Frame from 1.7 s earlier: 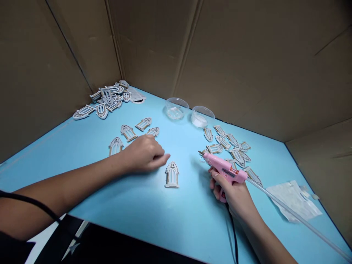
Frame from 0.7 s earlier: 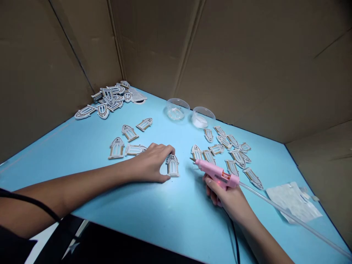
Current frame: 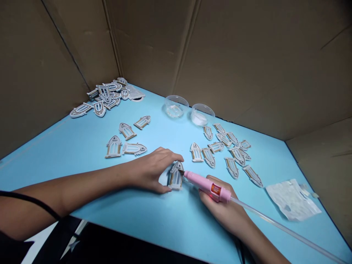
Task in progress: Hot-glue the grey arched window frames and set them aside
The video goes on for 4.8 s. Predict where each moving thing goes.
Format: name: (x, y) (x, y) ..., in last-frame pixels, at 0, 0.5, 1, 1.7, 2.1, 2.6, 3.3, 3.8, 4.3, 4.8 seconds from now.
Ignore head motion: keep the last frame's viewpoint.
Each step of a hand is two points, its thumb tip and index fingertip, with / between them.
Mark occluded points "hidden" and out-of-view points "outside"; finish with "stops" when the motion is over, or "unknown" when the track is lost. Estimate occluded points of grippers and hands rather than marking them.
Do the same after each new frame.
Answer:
pink hot glue gun: (209, 188) (209, 187) (225, 168) (226, 168) (226, 169) (222, 170) (212, 181) (209, 186) stops
grey arched window frame: (176, 176) (176, 176) (175, 173) (196, 171) stops
grey arched window frame: (142, 122) (142, 122) (142, 122) (142, 122) (145, 120) (170, 169) (174, 169) (176, 174) stops
left hand: (170, 189)/(184, 164) (169, 189)/(183, 164) (168, 187)/(178, 162) (165, 178)/(153, 180) (149, 133)/(152, 126) (164, 182)/(177, 161) (169, 183)/(180, 155) (171, 190)/(183, 160) stops
right hand: (201, 190)/(212, 198) (202, 190)/(212, 198) (208, 172)/(206, 172) (212, 169)/(209, 169) (212, 169)/(208, 170) (208, 174)/(207, 181) (202, 185)/(205, 192) (199, 189)/(208, 196) (201, 190)/(211, 198) (201, 190)/(213, 198)

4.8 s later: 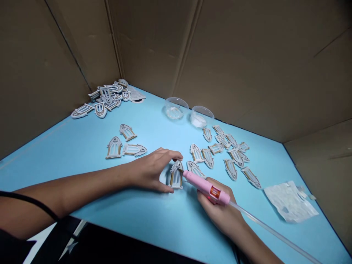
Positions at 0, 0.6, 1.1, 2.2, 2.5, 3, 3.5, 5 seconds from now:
pink hot glue gun: (208, 188) (224, 170) (230, 170) (240, 168) (239, 168) (240, 168) (238, 169) (215, 188)
grey arched window frame: (195, 170) (195, 170) (195, 170) (201, 174) (192, 179) (178, 181) (177, 169) (181, 169)
grey arched window frame: (177, 175) (174, 172) (159, 156) stops
left hand: (171, 190)/(182, 161) (170, 188)/(179, 159) (165, 145)/(156, 154) (176, 180)/(193, 167) (177, 182)/(190, 168) (171, 197)/(186, 174) (168, 185)/(185, 162) (177, 189)/(181, 156)
right hand: (200, 191)/(212, 199) (208, 172)/(208, 179) (212, 171)/(211, 172) (221, 166)/(219, 167) (221, 166)/(219, 168) (221, 167)/(220, 169) (219, 166)/(218, 170) (204, 188)/(213, 196)

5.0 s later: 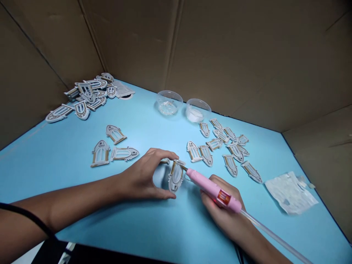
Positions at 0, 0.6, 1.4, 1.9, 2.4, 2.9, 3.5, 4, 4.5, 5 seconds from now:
pink hot glue gun: (216, 191) (233, 165) (240, 166) (238, 168) (243, 163) (245, 160) (246, 161) (246, 160) (249, 159) (250, 160)
grey arched window frame: (176, 177) (173, 186) (174, 193) (174, 193) (174, 195) (173, 195) (181, 194) stops
left hand: (173, 196)/(176, 160) (173, 208)/(179, 169) (166, 163)/(174, 159) (171, 163)/(170, 167) (182, 177)/(180, 179) (185, 179)/(181, 181) (165, 132)/(156, 141) (173, 146)/(170, 151) (181, 136)/(180, 137) (182, 130)/(194, 125)
right hand: (204, 191)/(213, 200) (216, 165)/(214, 169) (221, 167)/(220, 171) (218, 167)/(218, 171) (224, 163)/(222, 166) (227, 160)/(226, 162) (228, 161)/(227, 163) (228, 161)/(227, 162) (232, 159)/(229, 161) (232, 160)/(230, 161)

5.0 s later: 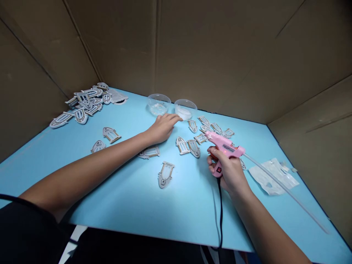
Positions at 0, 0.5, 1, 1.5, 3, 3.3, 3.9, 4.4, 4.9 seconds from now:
pink hot glue gun: (224, 146) (222, 146) (218, 148) (223, 151) (205, 173) (210, 157) (218, 148) stops
grey arched window frame: (183, 146) (175, 142) (174, 145) (159, 143) (169, 159) (168, 156) (170, 152) (185, 150) (185, 150)
left hand: (171, 128)/(182, 123) (174, 154)/(174, 139) (169, 156)/(180, 130) (161, 155)/(165, 125) (171, 178)/(174, 146) (169, 174)/(170, 143) (173, 161)/(180, 150) (159, 134)/(153, 144) (159, 155)/(156, 130)
right hand: (209, 147)/(211, 150) (208, 148)/(210, 151) (203, 150)/(206, 154) (206, 152)/(205, 156) (194, 173)/(206, 182) (195, 162)/(195, 168) (205, 149)/(205, 154) stops

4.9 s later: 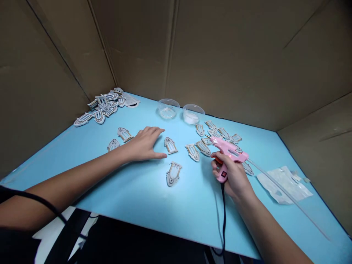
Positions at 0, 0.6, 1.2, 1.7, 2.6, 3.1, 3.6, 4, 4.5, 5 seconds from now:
pink hot glue gun: (228, 151) (225, 153) (206, 169) (205, 177) (207, 169) (213, 157) (216, 154) (218, 154) (222, 155) (222, 158)
grey arched window frame: (174, 174) (174, 174) (174, 174) (174, 174) (174, 174) (174, 174) (174, 174) (174, 174) (176, 173) (199, 166)
grey arched window frame: (171, 145) (164, 152) (168, 157) (171, 163) (171, 162) (162, 154) (160, 154) (161, 150) (174, 139) (174, 139)
grey arched window frame: (131, 146) (131, 146) (131, 146) (131, 146) (131, 146) (131, 146) (131, 146) (131, 146) (131, 146) (142, 152)
left hand: (168, 154)/(166, 131) (161, 162)/(165, 148) (167, 172)/(174, 140) (173, 177)/(178, 147) (173, 176)/(175, 149) (167, 167)/(170, 145) (158, 145)/(146, 146) (153, 153)/(165, 138) (166, 180)/(170, 168) (160, 159)/(161, 150)
right hand: (215, 151)/(214, 156) (211, 153)/(211, 158) (193, 171)/(199, 177) (194, 176)/(203, 185) (193, 173)/(192, 176) (200, 157)/(200, 162) (202, 155)/(202, 161) (204, 154)/(204, 160) (206, 155)/(207, 159) (206, 157)/(206, 161)

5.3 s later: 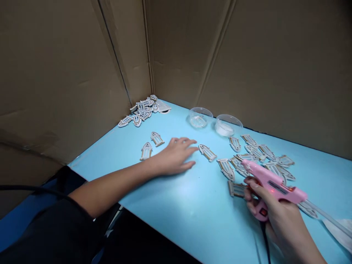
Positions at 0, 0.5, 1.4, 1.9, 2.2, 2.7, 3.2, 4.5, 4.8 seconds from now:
pink hot glue gun: (272, 183) (263, 183) (235, 197) (236, 199) (236, 198) (252, 178) (262, 179) (236, 197) (239, 200)
grey arched window frame: (181, 164) (190, 172) (202, 175) (202, 178) (202, 177) (196, 175) (195, 177) (200, 180) (201, 181)
left hand: (188, 164)/(194, 152) (185, 184)/(193, 156) (196, 192)/(213, 160) (199, 192)/(215, 165) (199, 191)/(214, 166) (195, 193)/(204, 161) (188, 154)/(184, 157) (197, 200)/(203, 172) (200, 201)/(203, 172)
right hand: (246, 179)/(246, 183) (241, 181)/(241, 188) (227, 198)/(235, 208) (228, 199)/(239, 210) (228, 199)/(240, 210) (237, 177)/(234, 186) (243, 176)/(241, 184) (225, 198)/(236, 209) (227, 200)/(239, 211)

